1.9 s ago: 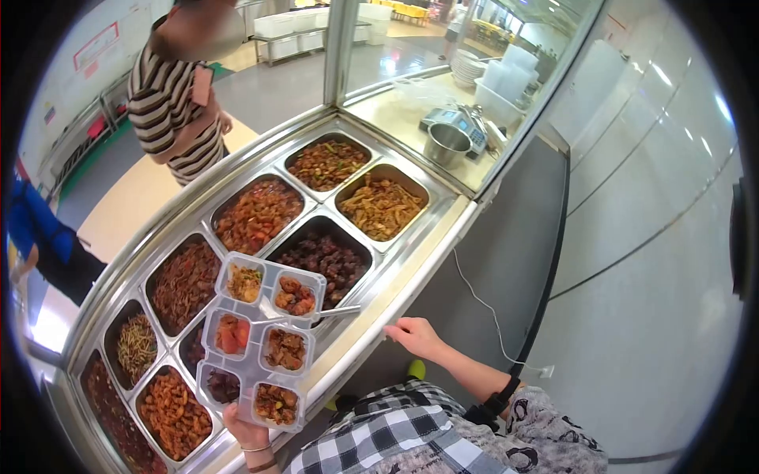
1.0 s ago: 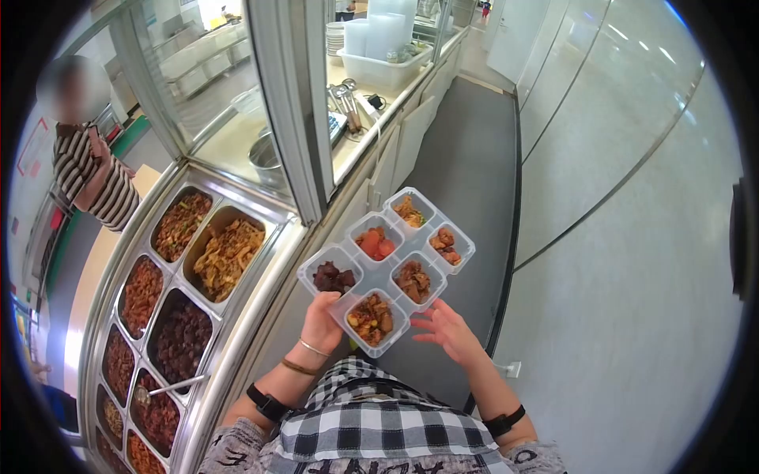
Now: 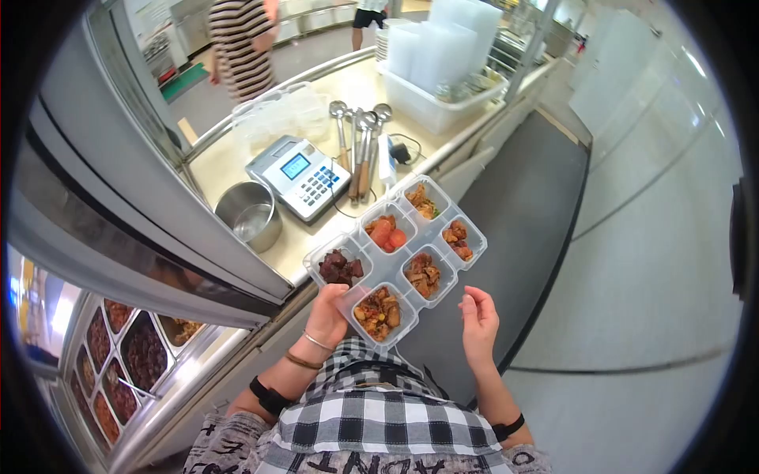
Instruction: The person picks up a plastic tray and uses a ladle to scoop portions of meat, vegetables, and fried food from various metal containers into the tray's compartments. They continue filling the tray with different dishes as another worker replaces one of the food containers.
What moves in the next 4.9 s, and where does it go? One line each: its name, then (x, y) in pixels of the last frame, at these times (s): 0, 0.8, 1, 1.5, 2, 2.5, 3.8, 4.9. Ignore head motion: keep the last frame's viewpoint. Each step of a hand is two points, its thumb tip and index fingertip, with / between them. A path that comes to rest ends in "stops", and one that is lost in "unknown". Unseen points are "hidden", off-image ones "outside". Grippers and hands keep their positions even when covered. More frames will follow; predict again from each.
clear six-compartment tray with six dishes: (398, 258) (332, 154) (326, 122) (321, 72) (331, 75) (336, 85) (336, 85) hidden
clear plastic six-compartment tray: (282, 120) (282, 120) (282, 120) (282, 120) (277, 116) (268, 108) outside outside
left hand: (342, 288)/(357, 283) (304, 190)/(312, 183) (301, 152)/(303, 148) (273, 120)/(279, 136) (275, 126)/(276, 136) (275, 125)/(261, 133) outside outside
right hand: (467, 300)/(467, 288) (377, 156)/(368, 156) (368, 120)/(359, 122) (348, 69)/(345, 73) (346, 77)/(344, 81) (353, 72)/(344, 84) (325, 435)/(319, 436) (155, 395)/(148, 386)

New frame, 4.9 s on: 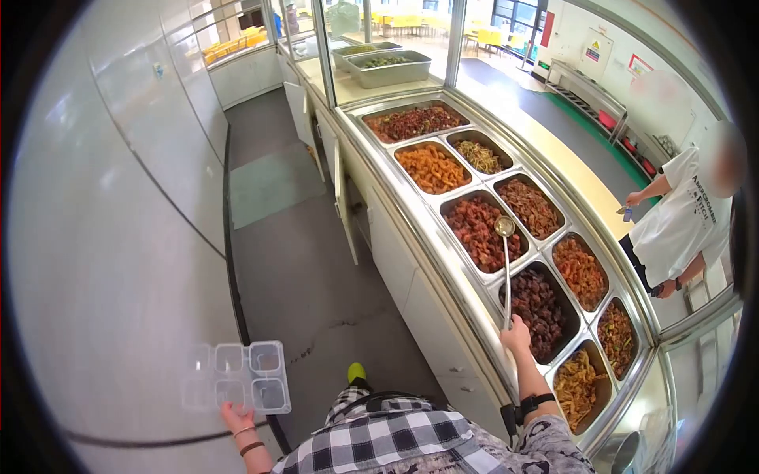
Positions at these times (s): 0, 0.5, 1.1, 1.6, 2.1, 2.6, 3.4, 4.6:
clear plastic six-compartment tray: (235, 378) (290, 203) (330, 167) (341, 161) (348, 147) (341, 135) (379, 118) (400, 125)
long-handled steel ladle: (506, 273) (500, 228) (455, 165) (450, 165) (452, 172) (452, 168) (439, 167) (432, 139)
left hand: (227, 402)/(228, 401) (270, 229)/(270, 225) (307, 178)/(313, 179) (327, 176)/(338, 177) (340, 166)/(354, 169) (322, 151)/(332, 152) (356, 115)/(360, 118) (390, 118)/(392, 124)
right hand: (506, 330)/(513, 317) (494, 262)/(492, 261) (452, 191)/(454, 188) (442, 192)/(446, 190) (441, 198)/(449, 197) (439, 195)/(453, 191) (431, 191)/(441, 188) (432, 173)/(439, 163)

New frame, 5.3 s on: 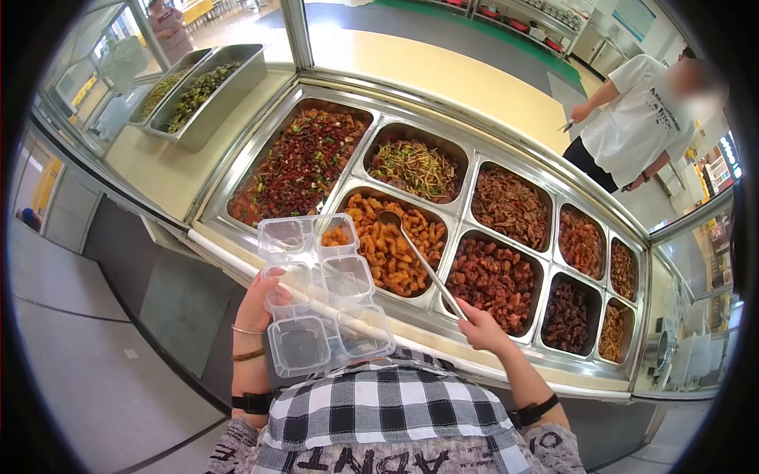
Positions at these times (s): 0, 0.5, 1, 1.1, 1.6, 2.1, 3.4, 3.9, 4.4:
clear plastic six-compartment tray: (323, 290) (341, 280) (340, 256) (336, 247) (308, 205) (307, 227) (321, 234) (317, 231) (310, 231)
long-handled steel ladle: (428, 268) (447, 259) (411, 244) (422, 238) (427, 265) (436, 270) (395, 242) (431, 243) (450, 187)
left hand: (273, 279)/(280, 272) (297, 266)/(302, 260) (296, 245)/(302, 239) (293, 241)/(298, 233) (270, 215)/(270, 211) (263, 236)/(268, 223) (286, 219)/(295, 211) (282, 219)/(291, 211) (274, 220)/(281, 211)
right hand: (461, 319)/(458, 293) (486, 318)/(477, 296) (462, 332)/(459, 304) (462, 328)/(462, 300) (456, 330)/(456, 305) (457, 336)/(461, 313) (420, 336)/(428, 305) (443, 322)/(453, 299) (455, 229)/(461, 213)

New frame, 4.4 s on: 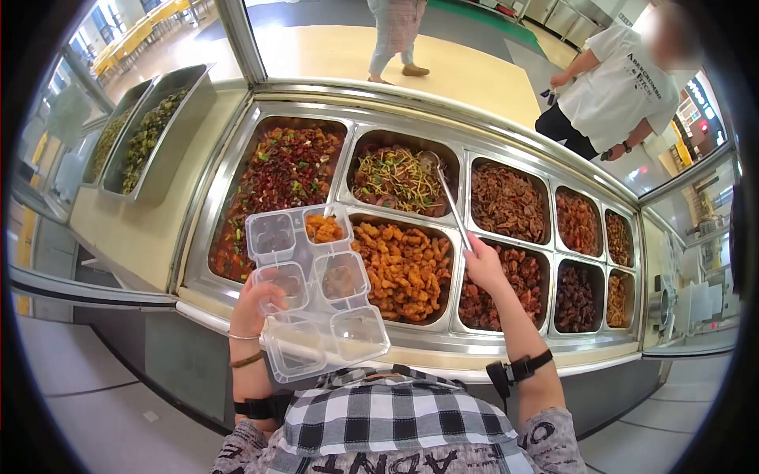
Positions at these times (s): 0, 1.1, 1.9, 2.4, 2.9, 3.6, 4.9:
clear plastic six-compartment tray: (313, 288) (318, 285) (330, 280) (318, 241) (330, 212) (333, 215) (311, 243)
long-handled steel ladle: (452, 204) (431, 229) (451, 232) (454, 237) (445, 242) (409, 247) (462, 239)
left hand: (270, 287)/(274, 271) (276, 285)/(280, 272) (285, 279)/(290, 264) (284, 264)/(279, 245) (302, 227)/(294, 212) (307, 231)/(298, 216) (276, 270)/(270, 251)
right hand: (465, 250)/(468, 230) (442, 270)/(438, 253) (479, 283)/(469, 267) (481, 287)/(473, 267) (499, 311)/(483, 284) (450, 338)/(455, 302) (486, 267)/(476, 258)

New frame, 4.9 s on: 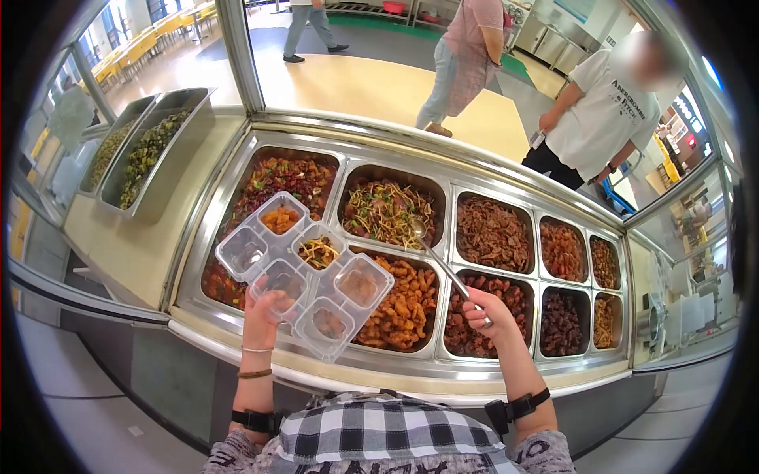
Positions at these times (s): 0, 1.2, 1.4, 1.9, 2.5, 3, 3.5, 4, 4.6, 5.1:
clear plastic six-compartment tray: (304, 273) (321, 249) (326, 246) (323, 245) (323, 245) (312, 263) (263, 344) (238, 360) (240, 354) (243, 350)
long-handled steel ladle: (447, 270) (444, 241) (425, 241) (397, 274) (401, 269) (438, 267) (442, 278) (372, 264) (320, 204) (302, 235)
left hand: (271, 297)/(264, 278) (295, 266)/(288, 252) (301, 262)/(293, 249) (298, 262)/(291, 248) (297, 265)/(290, 249) (285, 290)/(280, 271) (249, 386)/(234, 364) (240, 396)/(228, 382) (244, 396)/(235, 378) (241, 391)/(234, 373)
right hand: (470, 296)/(461, 288) (493, 310)/(479, 287) (479, 324)/(464, 297) (442, 353)/(439, 322) (449, 354)/(448, 328) (452, 331)/(455, 305) (457, 336)/(461, 314) (413, 321)/(409, 300) (337, 238)/(338, 227) (334, 267)/(328, 253)

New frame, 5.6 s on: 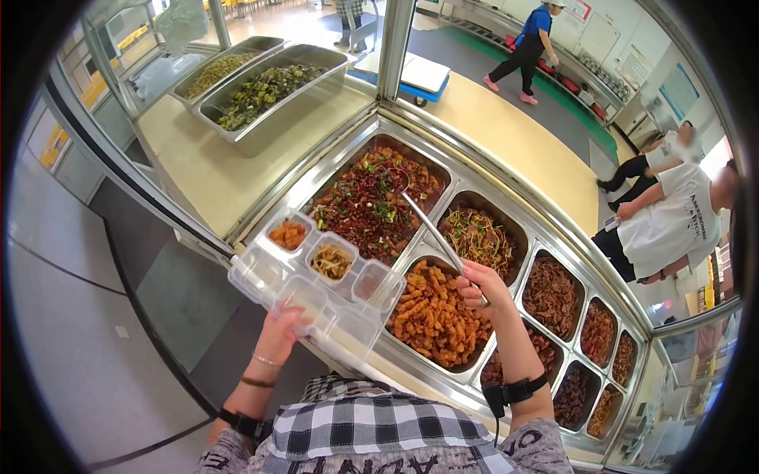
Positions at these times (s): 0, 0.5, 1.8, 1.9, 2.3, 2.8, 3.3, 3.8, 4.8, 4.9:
clear plastic six-compartment tray: (317, 286) (328, 244) (300, 293) (301, 291) (306, 289) (310, 288) stops
long-handled steel ladle: (436, 236) (448, 245) (448, 204) (445, 204) (443, 208) (451, 214) (452, 210) (447, 214) (435, 224) (435, 226)
left hand: (293, 317)/(290, 299) (316, 272)/(314, 264) (283, 330)/(281, 311) (283, 331)/(279, 312) (287, 326)/(282, 308) stops
right hand: (466, 268)/(455, 258) (481, 292)/(472, 275) (456, 246)/(462, 227) (451, 247)/(459, 228) (448, 247)/(455, 231) (456, 250)/(460, 235) (458, 251)/(463, 235) (455, 255)/(454, 243) (449, 271)/(454, 251) (447, 277)/(451, 257)

